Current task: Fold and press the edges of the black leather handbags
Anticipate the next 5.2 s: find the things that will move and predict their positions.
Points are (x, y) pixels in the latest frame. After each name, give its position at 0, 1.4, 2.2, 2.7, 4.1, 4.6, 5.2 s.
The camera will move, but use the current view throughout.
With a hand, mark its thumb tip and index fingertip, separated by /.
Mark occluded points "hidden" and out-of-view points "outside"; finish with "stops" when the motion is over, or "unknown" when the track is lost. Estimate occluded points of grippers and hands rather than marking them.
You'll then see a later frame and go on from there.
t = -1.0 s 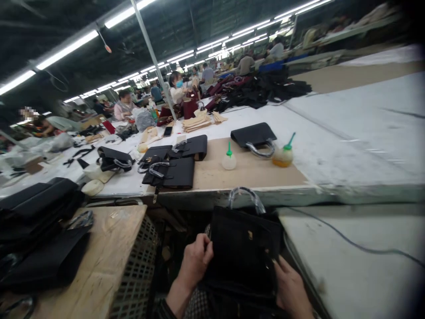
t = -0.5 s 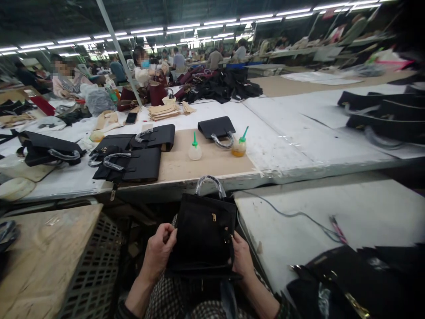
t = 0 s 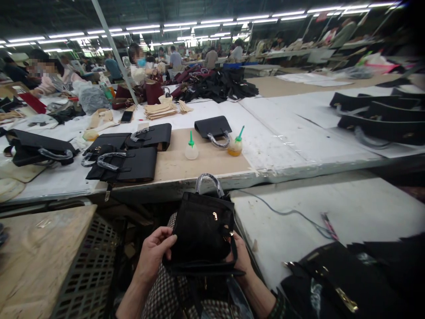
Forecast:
black leather handbag with gold hardware: (203, 233) (203, 237) (213, 241) (218, 238) (218, 241) (215, 240) (212, 251)
left hand: (176, 235)/(175, 235) (188, 218)/(192, 208) (199, 223)/(202, 215) (197, 247)/(198, 241) (190, 243)/(192, 237) (192, 242)/(194, 236) (193, 242)/(195, 248)
right hand: (224, 231)/(219, 227) (224, 231)/(216, 226) (194, 213)/(190, 205) (207, 216)/(198, 212) (211, 210)/(204, 205) (207, 223)/(205, 215) (196, 237)/(200, 235)

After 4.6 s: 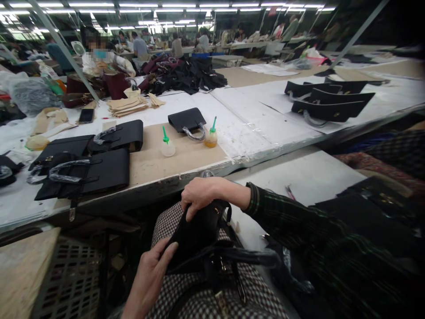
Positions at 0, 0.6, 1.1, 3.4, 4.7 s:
black leather handbag with gold hardware: (199, 236) (197, 248) (205, 255) (187, 240) (178, 250)
left hand: (176, 244)/(179, 237) (177, 244)/(180, 248) (177, 255)/(179, 256) (159, 253)/(172, 231) (157, 257)/(164, 246)
right hand: (188, 222)/(187, 213) (179, 239)/(184, 234) (202, 238)/(201, 233) (205, 193)/(198, 190) (166, 226)/(168, 229)

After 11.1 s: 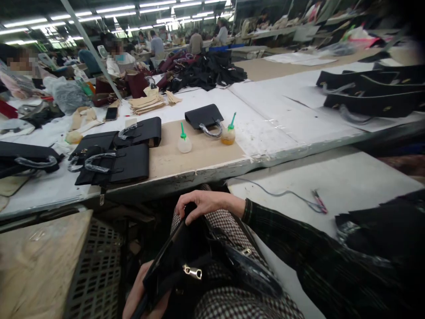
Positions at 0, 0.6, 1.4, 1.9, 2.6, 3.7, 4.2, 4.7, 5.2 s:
black leather handbag with gold hardware: (183, 263) (176, 265) (178, 267) (180, 263) (177, 266) (181, 266) (181, 261) (184, 271) (180, 278)
left hand: (165, 279)/(161, 266) (158, 274)/(150, 261) (156, 249)/(151, 253) (156, 248)/(151, 255) (161, 240)/(159, 249) (160, 258)/(158, 254) (159, 254)/(153, 251) (166, 265)/(155, 262) (163, 274)/(153, 272)
right hand: (190, 227)/(185, 220) (183, 220)/(186, 218) (183, 218)/(186, 218) (182, 219)/(185, 219) (182, 219)/(185, 220) (187, 226)/(192, 223) (201, 233)/(205, 233) (181, 245)/(179, 244) (169, 253)/(171, 253)

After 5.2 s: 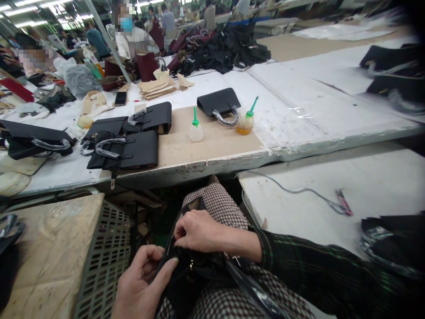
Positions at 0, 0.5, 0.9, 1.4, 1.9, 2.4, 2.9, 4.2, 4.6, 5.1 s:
black leather handbag with gold hardware: (189, 269) (191, 264) (193, 259) (192, 257) (188, 257) (187, 257) (189, 254) (192, 243) (193, 248) (194, 244)
left hand: (173, 264)/(162, 260) (171, 260)/(159, 264) (171, 252)/(167, 244) (175, 251)/(169, 247) (165, 248)/(164, 244) (169, 237)/(168, 234) (177, 228)/(178, 229) (187, 221)/(186, 213) (198, 211)/(194, 219) (203, 211)/(201, 206)
right hand: (178, 242)/(180, 243) (194, 228)/(199, 223) (206, 245)/(199, 234) (192, 214)/(192, 213) (188, 212)/(189, 211) (191, 210)/(190, 211) (193, 212)/(194, 213) (203, 206)/(198, 200) (203, 209)/(198, 201) (208, 227)/(201, 198)

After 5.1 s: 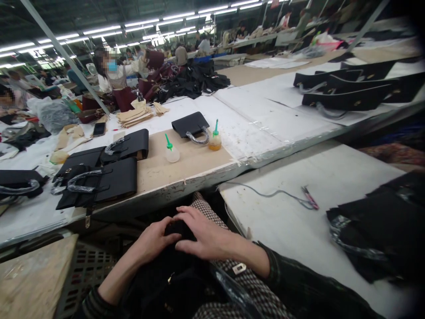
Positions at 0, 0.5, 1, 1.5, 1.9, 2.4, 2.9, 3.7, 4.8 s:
black leather handbag with gold hardware: (169, 275) (187, 273) (191, 272) (190, 269) (190, 269) (192, 269) (193, 269) (193, 270) (205, 273)
left hand: (179, 234)/(178, 229) (155, 255)/(162, 251) (174, 245)/(170, 244) (174, 243)/(166, 248) (174, 246)/(167, 250) (175, 238)/(168, 245) (174, 234)/(166, 243) (175, 232)/(165, 241) (178, 232)/(172, 241)
right hand: (179, 253)/(173, 222) (225, 249)/(211, 222) (219, 245)/(209, 237) (212, 239)/(206, 237) (209, 240)/(203, 237) (202, 241)/(207, 241) (206, 234)/(204, 233) (206, 236)/(202, 238) (197, 236)/(204, 241)

